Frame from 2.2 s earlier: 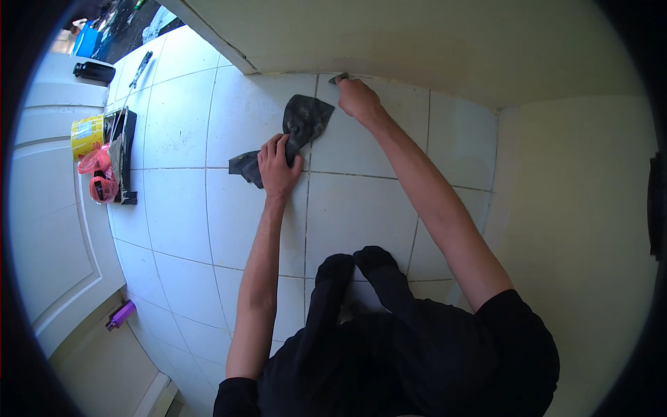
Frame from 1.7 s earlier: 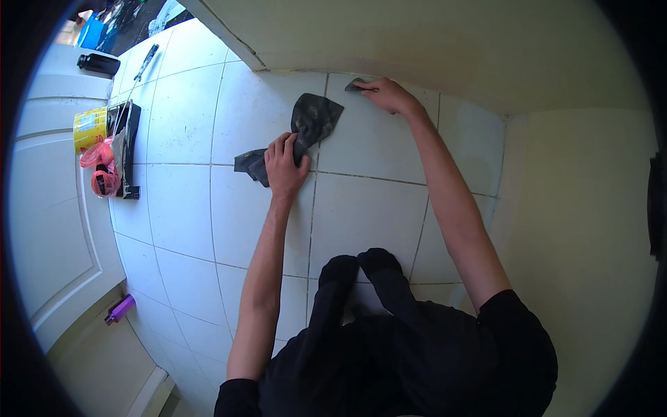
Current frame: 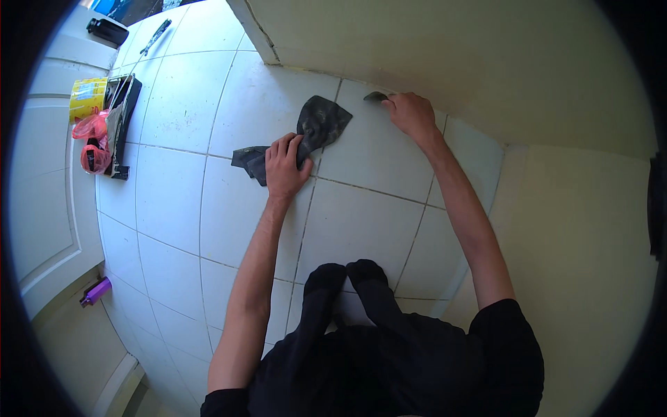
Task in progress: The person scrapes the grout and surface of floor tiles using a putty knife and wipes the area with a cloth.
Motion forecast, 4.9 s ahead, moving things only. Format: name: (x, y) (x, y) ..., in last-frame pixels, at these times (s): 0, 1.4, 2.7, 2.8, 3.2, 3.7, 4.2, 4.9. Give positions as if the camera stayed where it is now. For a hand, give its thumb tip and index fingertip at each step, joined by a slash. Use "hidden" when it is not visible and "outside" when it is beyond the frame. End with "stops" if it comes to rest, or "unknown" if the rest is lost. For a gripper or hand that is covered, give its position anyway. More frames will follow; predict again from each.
metal putty knife: (377, 98) (383, 95) (352, 95) (354, 95) (437, 114) (427, 109) (420, 128) (427, 112)
right hand: (385, 104)/(390, 102) (388, 114)/(389, 114) (343, 97)/(351, 108) (350, 98)/(357, 109) (433, 118)/(436, 127) (413, 109)/(410, 114) (419, 139)/(424, 150) (435, 126)/(431, 117)

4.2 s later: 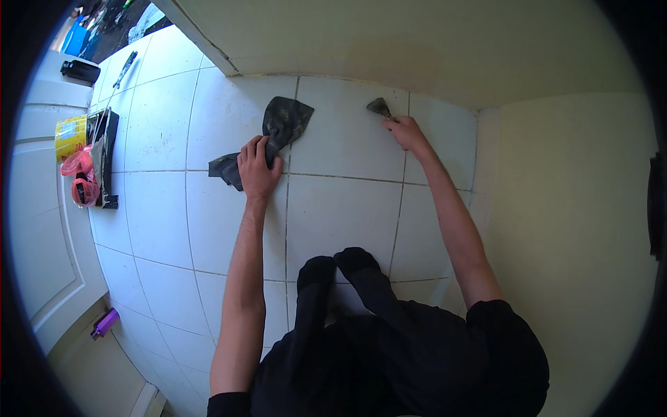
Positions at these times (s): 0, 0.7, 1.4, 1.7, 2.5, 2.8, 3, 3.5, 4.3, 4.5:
metal putty knife: (382, 111) (387, 94) (389, 92) (392, 94) (381, 100) (377, 95) (381, 93) (393, 98) (385, 91) (383, 95)
right hand: (383, 121)/(391, 130) (398, 105)/(392, 97) (401, 98)/(393, 88) (403, 103)/(394, 94) (387, 101)/(379, 93) (389, 102)/(382, 94) (387, 100)/(380, 91) (397, 101)/(394, 93) (395, 102)/(388, 93) (392, 101)/(386, 92)

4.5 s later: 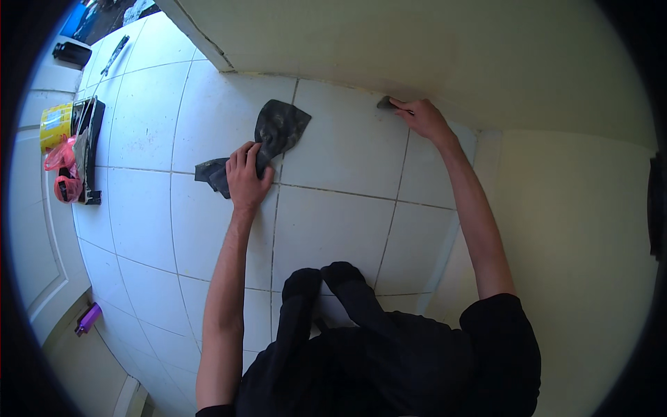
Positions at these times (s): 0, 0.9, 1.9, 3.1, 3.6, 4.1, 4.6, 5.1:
metal putty knife: (389, 104) (387, 103) (369, 97) (360, 98) (324, 88) (303, 85) (273, 84) (264, 87)
right hand: (398, 112)/(393, 102) (395, 109)/(390, 97) (378, 108)/(371, 98) (368, 107)/(362, 97) (337, 99)/(329, 91) (311, 94)/(305, 86) (277, 89)/(272, 81) (267, 85)/(267, 77)

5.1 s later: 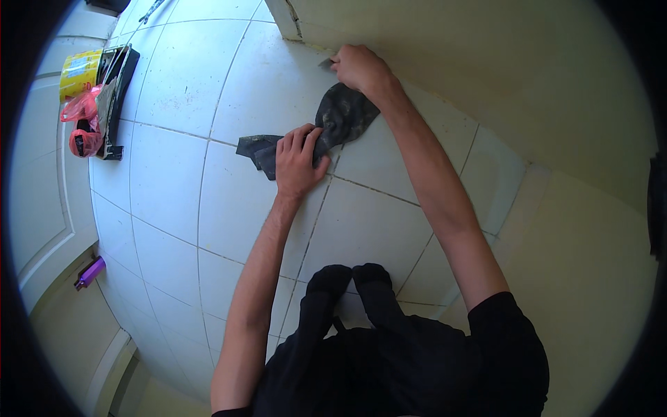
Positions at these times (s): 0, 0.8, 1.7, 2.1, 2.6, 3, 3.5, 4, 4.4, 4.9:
metal putty knife: (327, 65) (322, 58) (323, 55) (330, 64) (321, 63) (311, 63) (302, 74) (405, 139) (435, 234) (404, 223)
dark grey cloth: (323, 130) (324, 129) (324, 130) (324, 130) (325, 129) (323, 131) (322, 133) (326, 128) (312, 136) (200, 173)
right hand: (332, 64)/(331, 55) (326, 68)/(322, 58) (327, 65)/(326, 56) (333, 64)/(331, 57) (322, 66)/(321, 59) (313, 61)/(313, 50) (315, 75)/(315, 77) (410, 157)/(415, 132) (428, 247)/(446, 234) (410, 236)/(413, 228)

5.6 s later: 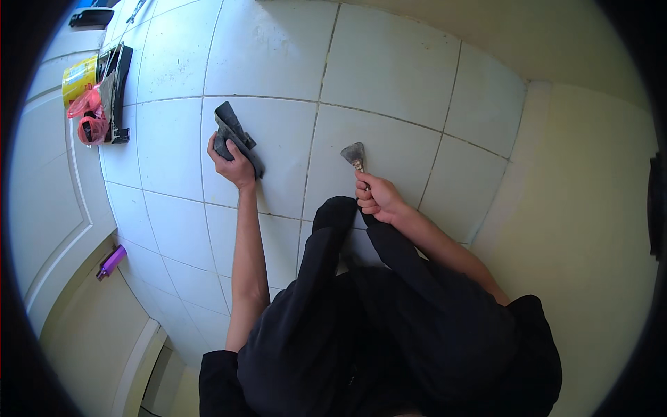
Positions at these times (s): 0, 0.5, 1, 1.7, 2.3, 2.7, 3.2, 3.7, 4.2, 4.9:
metal putty knife: (356, 161) (358, 147) (356, 160) (338, 173) (334, 162) (330, 157) (330, 140) (393, 120) (394, 124) (382, 148)
dark grey cloth: (238, 141) (237, 139) (256, 102) (257, 110) stops
left hand: (228, 140)/(216, 134) (226, 135)/(215, 129) (275, 121)/(275, 99) (294, 138)/(296, 139) (294, 136)/(296, 138) (292, 137)/(296, 137) (288, 132)/(293, 131) (351, 208)/(350, 208) (371, 242)/(401, 233) (346, 212)/(353, 198)
right hand: (356, 171)/(365, 186) (357, 159)/(363, 176) (354, 165)/(361, 183) (335, 181)/(345, 199) (333, 170)/(343, 190) (326, 159)/(330, 179) (334, 148)/(341, 166) (401, 126)/(409, 143) (400, 134)/(405, 151) (383, 168)/(381, 180)

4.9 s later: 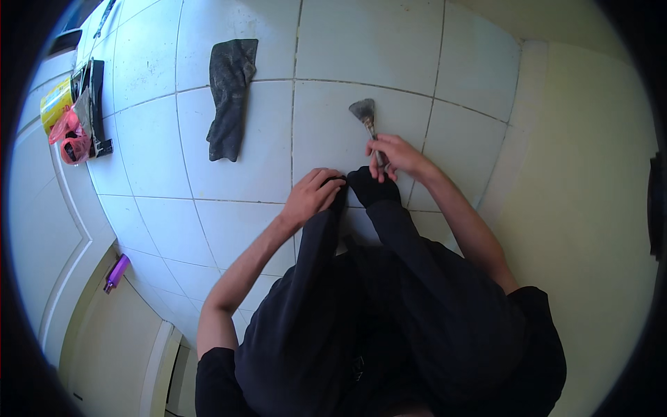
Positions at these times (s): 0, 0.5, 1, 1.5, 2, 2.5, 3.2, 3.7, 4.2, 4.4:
metal putty knife: (368, 121) (334, 143) (332, 146) (323, 123) (321, 106) (335, 111) (344, 110) (350, 95) (355, 106) (354, 96)
left hand: (337, 192)/(343, 177) (338, 145)/(354, 158) (337, 150)/(343, 170) (328, 127)/(337, 146) (329, 112)/(336, 132) (342, 112)/(348, 135) (350, 115)/(353, 133) (352, 99)/(357, 118) (358, 110)/(359, 126) (360, 105)/(359, 122)
right hand: (371, 142)/(371, 155) (344, 168)/(352, 185) (332, 171)/(344, 188) (330, 143)/(337, 160) (326, 128)/(332, 147) (339, 127)/(345, 151) (346, 129)/(351, 151) (350, 112)/(349, 137) (352, 120)/(351, 146) (353, 115)/(352, 138)

